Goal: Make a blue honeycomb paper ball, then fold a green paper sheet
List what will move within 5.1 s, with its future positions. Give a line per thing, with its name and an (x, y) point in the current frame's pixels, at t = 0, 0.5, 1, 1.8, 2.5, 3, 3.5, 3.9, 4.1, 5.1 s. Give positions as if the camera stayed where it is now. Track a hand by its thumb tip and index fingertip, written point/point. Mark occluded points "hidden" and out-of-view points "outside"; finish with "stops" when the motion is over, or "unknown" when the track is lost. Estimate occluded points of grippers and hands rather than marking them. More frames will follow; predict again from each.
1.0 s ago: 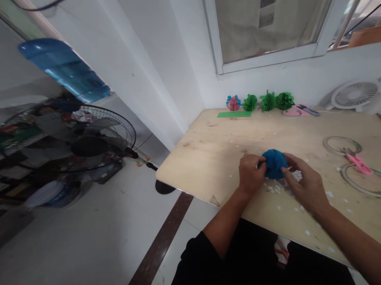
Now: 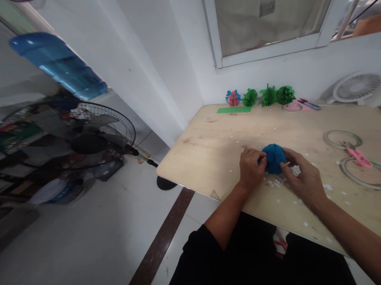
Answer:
blue honeycomb paper ball: (274, 158) (274, 158) (273, 159) (272, 159) (272, 160) (271, 161) (269, 160) (270, 160) (270, 159) (263, 157)
left hand: (264, 157)/(268, 158) (264, 160)/(266, 155) (263, 157)/(267, 156) (263, 157)/(266, 159) (267, 159)/(265, 155) (261, 157)/(264, 155) (260, 162)/(261, 155) (261, 160)/(261, 159) (258, 158)/(259, 159) (252, 150)/(250, 154)
right hand: (281, 163)/(280, 149) (281, 163)/(281, 149) (281, 165)/(280, 150) (279, 165)/(279, 150) (280, 165)/(280, 151) (280, 167)/(278, 152) (278, 167)/(277, 154) (277, 167)/(275, 154) (291, 161)/(291, 145) (276, 168)/(274, 163)

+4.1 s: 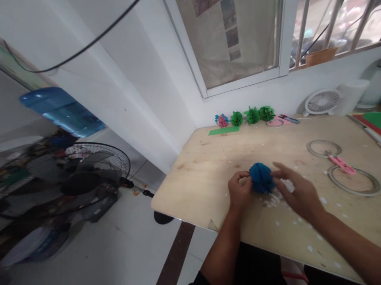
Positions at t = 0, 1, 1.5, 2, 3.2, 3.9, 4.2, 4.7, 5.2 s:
blue honeycomb paper ball: (261, 177) (254, 176) (257, 171) (261, 169) (256, 168) (256, 167) (258, 168) (260, 168) (263, 168)
left hand: (251, 177)/(251, 178) (243, 171)/(242, 174) (247, 165)/(244, 170) (249, 164)/(251, 162) (247, 165)/(249, 160) (246, 165)/(247, 160) (250, 166)/(249, 160) (251, 166)/(250, 161) (260, 168)/(252, 160)
right hand: (279, 177)/(277, 161) (268, 186)/(265, 181) (268, 185)/(265, 174) (270, 183)/(271, 174) (273, 180)/(270, 171) (272, 180)/(269, 174) (269, 181)/(270, 175) (272, 179)/(272, 176) (274, 177)/(274, 177)

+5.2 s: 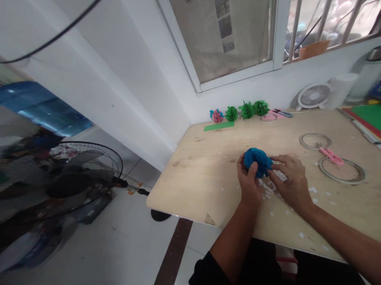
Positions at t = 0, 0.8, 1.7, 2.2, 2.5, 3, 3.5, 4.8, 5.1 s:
blue honeycomb paper ball: (258, 162) (262, 164) (262, 164) (263, 165) (266, 165) (265, 165) (261, 164) (274, 168) (273, 167)
left hand: (255, 162)/(247, 155) (259, 164)/(252, 156) (261, 166)/(251, 156) (265, 168)/(252, 156) (270, 169)/(255, 156) (267, 167)/(254, 157) (246, 160)/(258, 155) (283, 178)/(264, 155) (285, 178)/(262, 155)
right hand: (268, 170)/(269, 170) (274, 170)/(274, 173) (274, 172)/(271, 168) (275, 170)/(273, 166) (275, 168)/(274, 167) (275, 169)/(273, 167) (276, 166)/(272, 157) (273, 167)/(274, 149) (273, 165)/(274, 148)

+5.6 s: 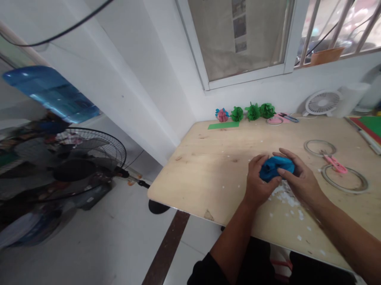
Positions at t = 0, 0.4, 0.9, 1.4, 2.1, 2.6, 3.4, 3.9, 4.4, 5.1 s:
blue honeycomb paper ball: (276, 168) (276, 168) (276, 169) (271, 173) (266, 173) stops
left hand: (283, 179)/(269, 158) (282, 178)/(271, 159) (276, 177)/(271, 161) (270, 181)/(271, 165) (260, 172)/(263, 167) (261, 171)/(261, 168) (261, 170)/(265, 169) (260, 170)/(264, 169) (261, 170)/(263, 170) (261, 171)/(262, 172)
right hand: (276, 169)/(279, 151) (275, 169)/(278, 152) (273, 170)/(274, 154) (266, 176)/(266, 158) (264, 179)/(264, 160) stops

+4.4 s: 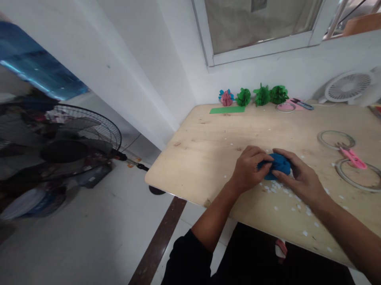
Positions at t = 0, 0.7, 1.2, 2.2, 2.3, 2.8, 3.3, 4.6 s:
left hand: (271, 163)/(273, 162) (270, 164)/(272, 165) (271, 163)/(272, 164) (278, 168)/(272, 167) (278, 168)/(273, 166) (275, 164)/(272, 166) (274, 164)/(272, 166) (271, 164)/(273, 165)

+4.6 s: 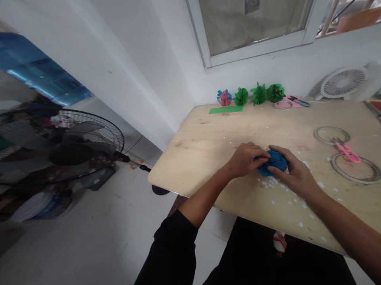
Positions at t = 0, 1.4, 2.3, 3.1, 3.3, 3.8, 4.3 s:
left hand: (267, 160)/(269, 161) (270, 169)/(263, 158) (271, 166)/(267, 160) (267, 162)/(268, 162) (266, 161)/(267, 162) (262, 160)/(265, 161) (263, 163)/(262, 159)
right hand: (267, 166)/(268, 148) (276, 159)/(275, 144) (277, 159)/(275, 143) (276, 161)/(274, 144) stops

